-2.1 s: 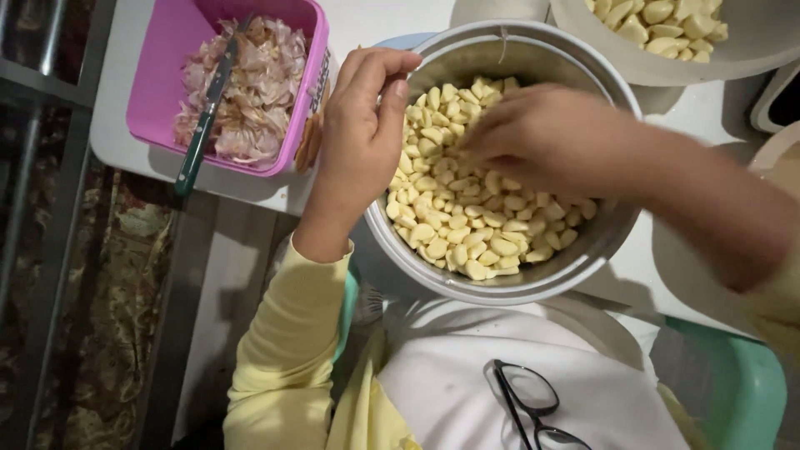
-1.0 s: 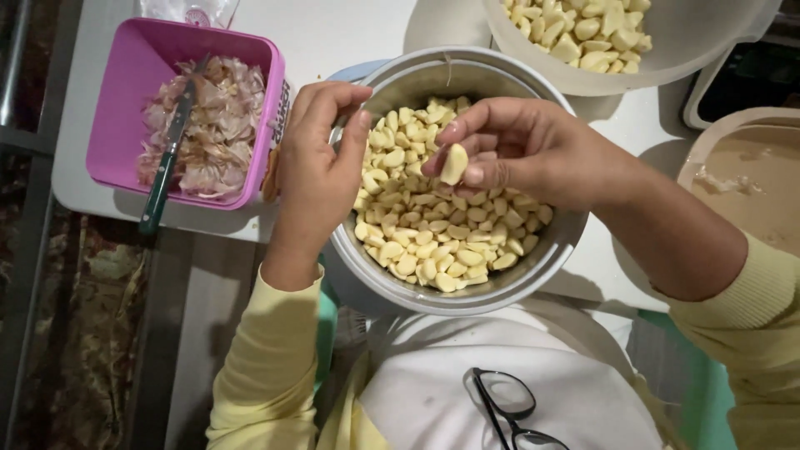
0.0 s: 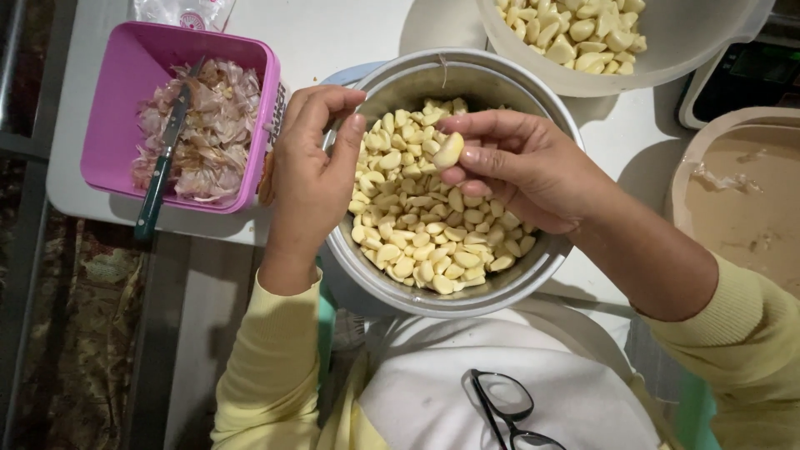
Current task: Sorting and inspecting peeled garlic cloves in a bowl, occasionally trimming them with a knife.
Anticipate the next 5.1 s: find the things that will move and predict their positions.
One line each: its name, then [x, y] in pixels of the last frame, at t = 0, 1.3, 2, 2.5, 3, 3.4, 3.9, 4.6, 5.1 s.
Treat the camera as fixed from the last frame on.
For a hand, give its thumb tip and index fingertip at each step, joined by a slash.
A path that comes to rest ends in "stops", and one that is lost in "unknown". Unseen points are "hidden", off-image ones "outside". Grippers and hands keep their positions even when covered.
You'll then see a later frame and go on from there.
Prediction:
peeled garlic clove: [449, 151] [456, 156] [453, 151] [452, 157] [450, 160] [449, 165] [450, 167] [455, 170] [459, 176]
left hand: [354, 117]/[360, 98] [440, 162]/[433, 172] [444, 165]/[442, 149] [436, 142]/[433, 151] [441, 161]/[441, 142] [438, 160]/[434, 175] [443, 169]/[438, 181] [447, 177]/[447, 149] [446, 176]/[446, 175]
right hand: [468, 158]/[445, 130] [458, 180]/[448, 130] [463, 168]/[446, 125] [464, 174]/[445, 133] [462, 175]/[443, 134] [457, 183]/[441, 142] [453, 187]/[441, 147] [465, 185]/[446, 146] [464, 194]/[454, 157]

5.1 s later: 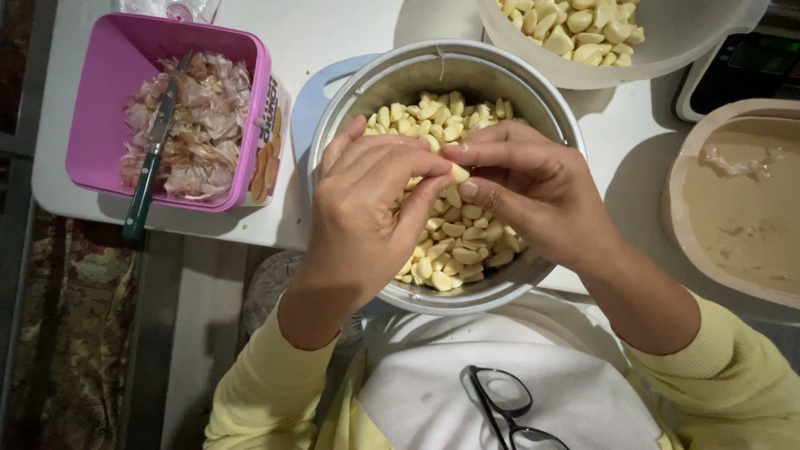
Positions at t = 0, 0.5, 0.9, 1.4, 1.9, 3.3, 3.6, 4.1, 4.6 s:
peeled garlic clove: [458, 172] [455, 175] [454, 180] [458, 169] [468, 156] hidden hidden hidden hidden
peeled garlic clove: hidden hidden hidden hidden hidden hidden [478, 188] [521, 158] hidden
left hand: [444, 172]/[445, 171] [441, 179]/[439, 178] [438, 180]/[431, 182] [441, 180]/[436, 186] [419, 180]/[414, 183] [410, 166]/[397, 172] [381, 148]/[387, 130] [386, 127]/[401, 116] [390, 160]/[412, 153]
right hand: [463, 191]/[452, 153] [460, 188]/[452, 156] [462, 190]/[451, 165] [466, 185]/[455, 152] [479, 174]/[469, 141] [451, 230]/[441, 204] [481, 198]/[460, 182] [517, 188]/[510, 143] [536, 159]/[542, 102]

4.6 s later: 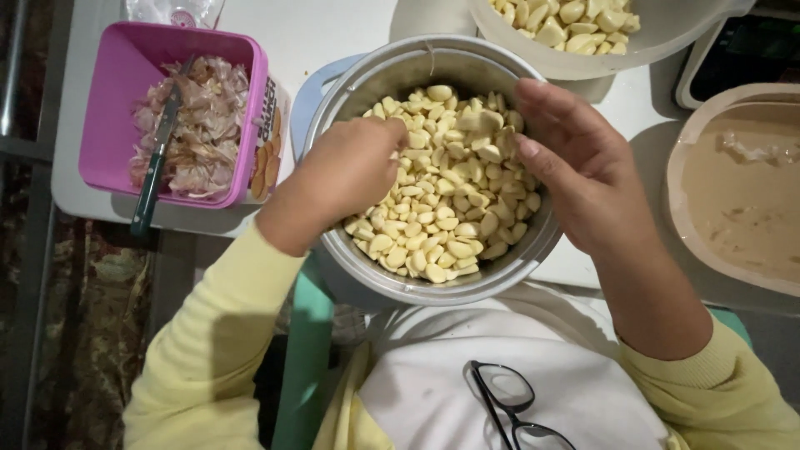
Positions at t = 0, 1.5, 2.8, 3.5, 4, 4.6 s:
bunch of peeled garlic cloves: hidden hidden hidden [456, 104] [477, 148] outside
left hand: [384, 155]/[407, 149] [420, 143]/[417, 163] [431, 115]/[438, 94] [463, 109]/[460, 105] [460, 133]/[491, 132] outside
right hand: [522, 148]/[525, 91] [535, 150]/[531, 102] [540, 151]/[533, 113] [548, 153]/[539, 112] [549, 153]/[541, 111] [529, 171]/[522, 134]

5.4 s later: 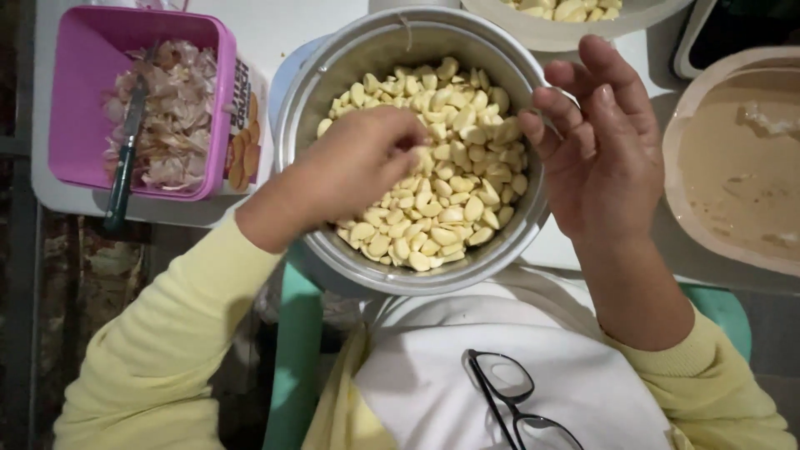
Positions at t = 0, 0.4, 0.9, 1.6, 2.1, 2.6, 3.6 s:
left hand: [419, 157]/[429, 158] [402, 151]/[433, 125] [387, 159]/[413, 122] [382, 193]/[395, 171] [340, 188]/[373, 197] [352, 182]/[374, 154] [367, 110]/[386, 122]
right hand: [599, 93]/[587, 47] [593, 97]/[582, 53] [471, 229]/[457, 218] [441, 233]/[418, 222] [423, 229]/[405, 216] [444, 186]/[425, 172] [360, 242]/[340, 239]

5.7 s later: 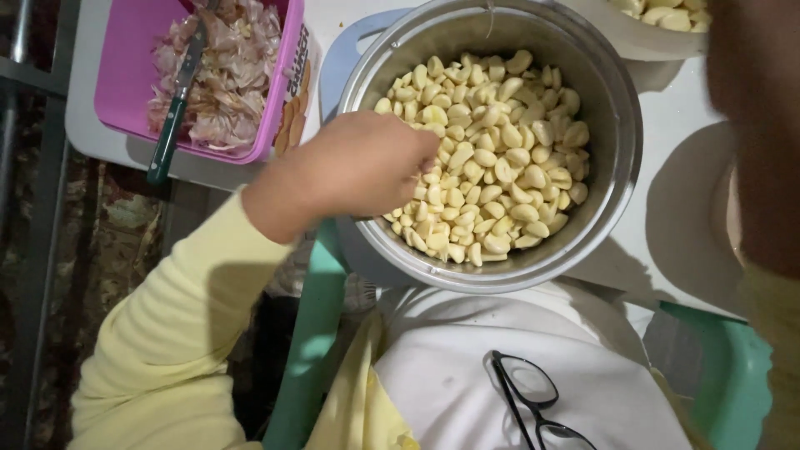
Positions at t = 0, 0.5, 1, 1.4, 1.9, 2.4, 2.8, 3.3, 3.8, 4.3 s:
metal pot of peeled garlic: [490, 141] [490, 141] [490, 141] [490, 141] [487, 146] [495, 150] [490, 178] [501, 167] [475, 151] [472, 149]
left hand: [408, 185]/[418, 177] [431, 147]/[452, 146] [420, 141]/[438, 138] [427, 179]/[449, 166] [364, 98]/[365, 60] [319, 134]/[322, 87] [292, 178]/[288, 125] [272, 178]/[273, 129] [340, 99]/[354, 75] [441, 111]/[489, 93]
right hand: [691, 8]/outside [462, 258]/[430, 237] [509, 190]/[479, 158] [507, 208]/[493, 201] [608, 146]/[624, 99] [705, 150]/[683, 112] [738, 178]/[713, 134] [754, 177]/[711, 118] [624, 113]/[595, 112] [712, 84]/[724, 22]

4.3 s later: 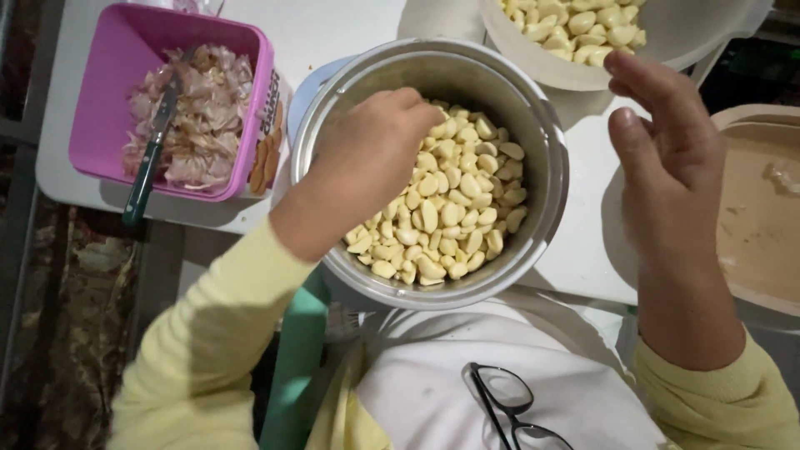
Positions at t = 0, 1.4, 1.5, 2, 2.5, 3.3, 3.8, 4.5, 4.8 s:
bunch of peeled garlic cloves: hidden hidden hidden hidden hidden [467, 175] [495, 156] hidden hidden
bunch of peeled garlic cloves: hidden hidden hidden hidden hidden hidden hidden [380, 193] [369, 171]
peeled garlic clove: hidden hidden hidden hidden hidden hidden hidden [417, 270] [434, 231]
left hand: [400, 141]/[442, 123] [443, 123]/[432, 126] [436, 125]/[435, 126] [444, 120]/[438, 128] [379, 149]/[400, 151] [389, 195]/[385, 201] [377, 219]/[378, 220] [394, 213]/[389, 201] [380, 188]/[393, 168]
right hand: [618, 111]/[620, 60] [471, 135]/[474, 127] [474, 136]/[474, 131] [476, 159]/[467, 157] [427, 225]/[413, 209] [481, 158]/[450, 161] [504, 145]/[495, 139] [424, 281]/[437, 274] [457, 236]/[423, 212]

